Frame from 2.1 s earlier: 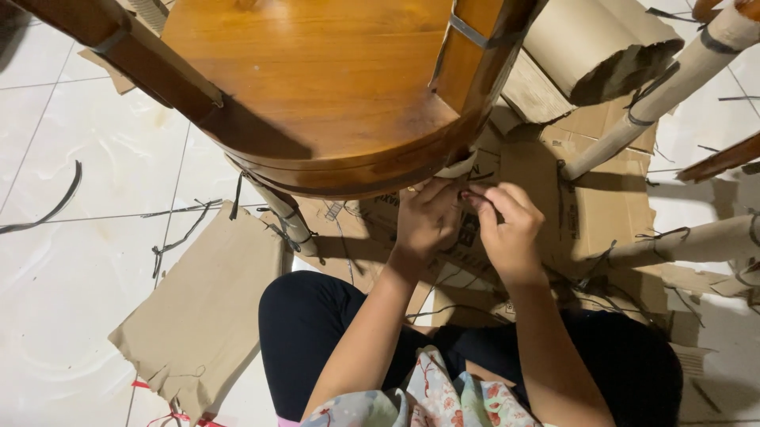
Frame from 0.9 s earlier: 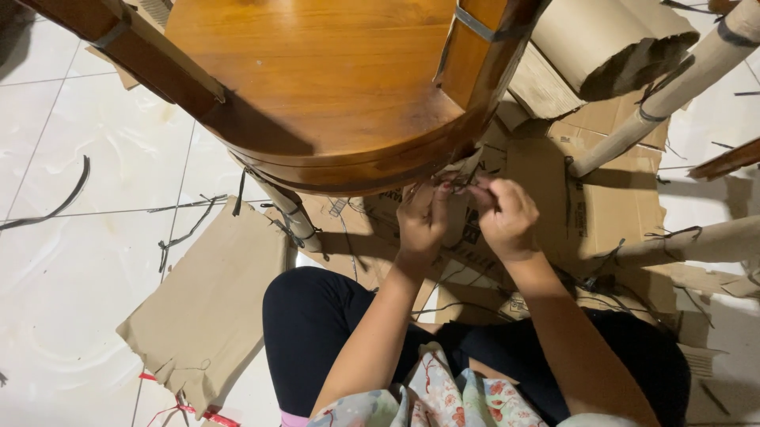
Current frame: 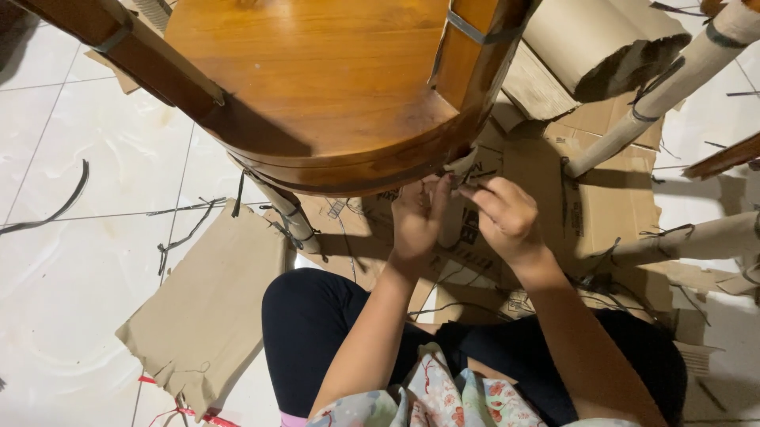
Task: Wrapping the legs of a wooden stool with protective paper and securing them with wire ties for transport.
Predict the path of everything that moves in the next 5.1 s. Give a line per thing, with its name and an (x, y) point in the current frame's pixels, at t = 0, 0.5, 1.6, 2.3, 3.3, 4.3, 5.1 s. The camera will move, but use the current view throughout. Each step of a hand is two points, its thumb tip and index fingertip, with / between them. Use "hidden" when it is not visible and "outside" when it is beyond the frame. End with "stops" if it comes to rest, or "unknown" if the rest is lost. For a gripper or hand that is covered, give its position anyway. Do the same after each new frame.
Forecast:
left hand: (456, 180)/(450, 192) (445, 181)/(441, 189) (461, 203)/(453, 193) (418, 180)/(432, 204) (444, 184)/(449, 187) (455, 180)/(453, 189) (446, 198)/(405, 160)
right hand: (480, 189)/(473, 201) (484, 187)/(476, 199) (470, 193)/(466, 192) (483, 168)/(474, 175) (457, 198)/(463, 202) (481, 187)/(481, 206) (470, 186)/(484, 205)

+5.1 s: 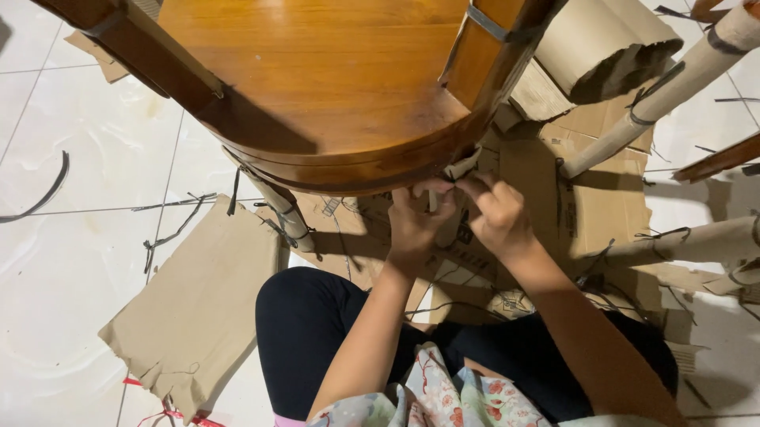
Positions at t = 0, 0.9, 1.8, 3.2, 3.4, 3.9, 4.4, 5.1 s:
black tie strip: hidden hidden hidden (487, 242) (522, 222) (482, 180) (462, 216) (453, 233)
left hand: (446, 197)/(405, 158) (441, 196)/(415, 203) (459, 259)/(454, 258) (402, 230)/(403, 227) (401, 230)/(398, 226) (417, 189)/(433, 189) (398, 215)/(405, 219) (446, 242)/(457, 219)
right hand: (470, 185)/(483, 204) (469, 199)/(464, 203) (534, 264)/(537, 266) (547, 245)/(542, 241) (580, 244)/(571, 233) (519, 182)/(502, 176) (480, 219)/(466, 207) (462, 256)/(460, 244)

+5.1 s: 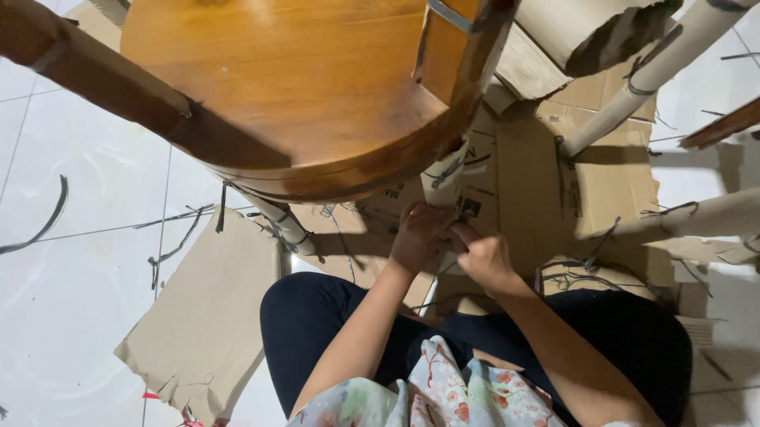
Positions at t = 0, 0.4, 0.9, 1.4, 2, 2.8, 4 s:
black tie strip: (452, 225) (445, 213) (439, 216) (437, 215) (434, 220) (436, 212) (442, 213)
left hand: (446, 235)/(455, 211) (447, 231)/(452, 220) (437, 214)/(436, 211) (431, 215)/(432, 213) (428, 228)/(430, 226) (415, 216)/(424, 223) (423, 212)/(427, 217)
right hand: (464, 249)/(460, 237) (448, 226)/(450, 222) (455, 233)/(451, 236) (445, 228)/(439, 219) (447, 223)/(439, 221) (454, 229)/(449, 219) (458, 213)/(457, 214)

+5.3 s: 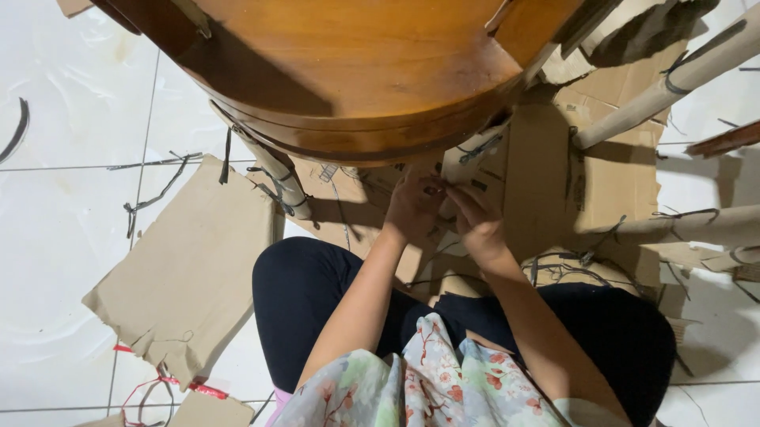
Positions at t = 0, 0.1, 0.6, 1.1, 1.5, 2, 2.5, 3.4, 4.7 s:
left hand: (444, 189)/(436, 176) (441, 186)/(439, 181) (437, 180)/(434, 180) (443, 196)/(431, 182) (447, 193)/(445, 187) (444, 193)/(411, 163) (446, 189)/(426, 172) (440, 195)/(433, 206) (431, 212)/(430, 220)
right hand: (462, 209)/(448, 186) (458, 198)/(448, 187) (450, 202)/(444, 187) (447, 200)/(445, 184) (456, 207)/(457, 202) (453, 194)/(453, 191) (451, 193)/(450, 189) (466, 193)/(478, 193) (488, 219)/(488, 210)

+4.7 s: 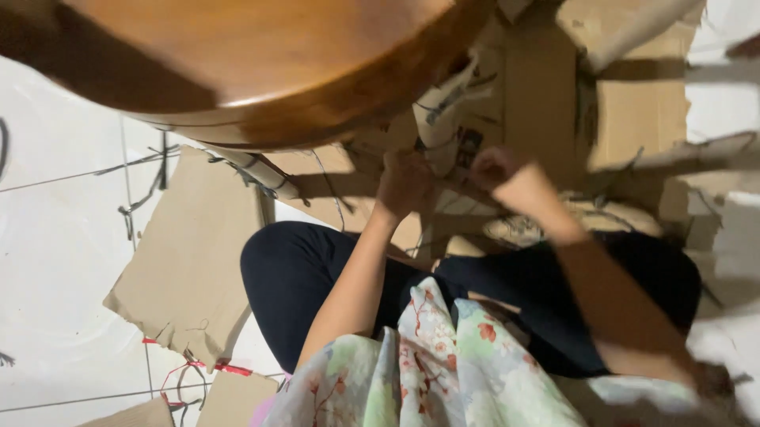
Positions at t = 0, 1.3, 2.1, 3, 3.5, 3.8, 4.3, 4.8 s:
black tie strip: hidden (491, 203) (455, 188) (501, 127) (475, 122) (468, 138) (451, 185) (444, 183)
left hand: (420, 173)/(420, 183) (458, 205)/(463, 199) (436, 194)/(441, 187) (421, 179)/(423, 184) (415, 170)/(383, 149) (408, 167)/(409, 154) (435, 210)/(424, 207) (438, 184)/(444, 180)
right hand: (479, 175)/(478, 165) (537, 181)/(552, 203) (474, 190)/(471, 184) (559, 137)/(552, 132) (486, 133)/(481, 129) (478, 137)/(470, 131) (463, 164)/(460, 169) (455, 198)/(455, 197)

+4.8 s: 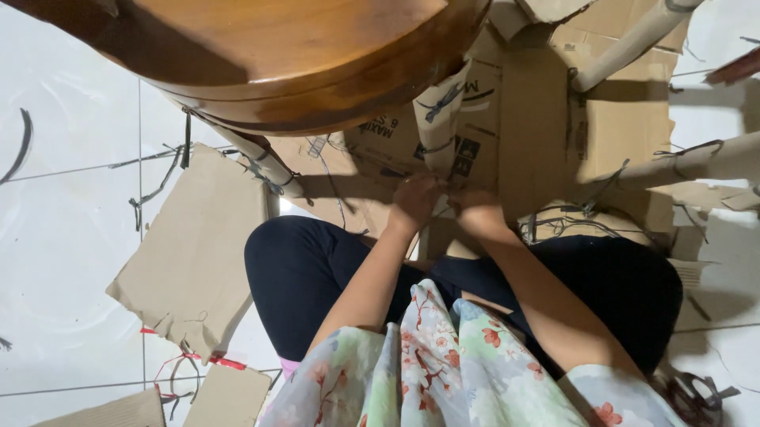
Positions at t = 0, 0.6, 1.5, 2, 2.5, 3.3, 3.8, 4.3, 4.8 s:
left hand: (438, 187)/(444, 184) (443, 188)/(450, 183) (424, 193)/(416, 184) (427, 191)/(431, 188) (420, 191)/(425, 185) (438, 184)/(431, 181) (437, 184)/(436, 182) (442, 190)/(439, 183) (444, 188)/(439, 182)
right hand: (454, 203)/(454, 202) (456, 198)/(450, 185) (444, 200)/(438, 192) (455, 192)/(451, 190) (472, 175)/(471, 175) (463, 183)/(460, 183) (473, 181)/(467, 179) (440, 202)/(444, 205) (456, 193)/(456, 190)

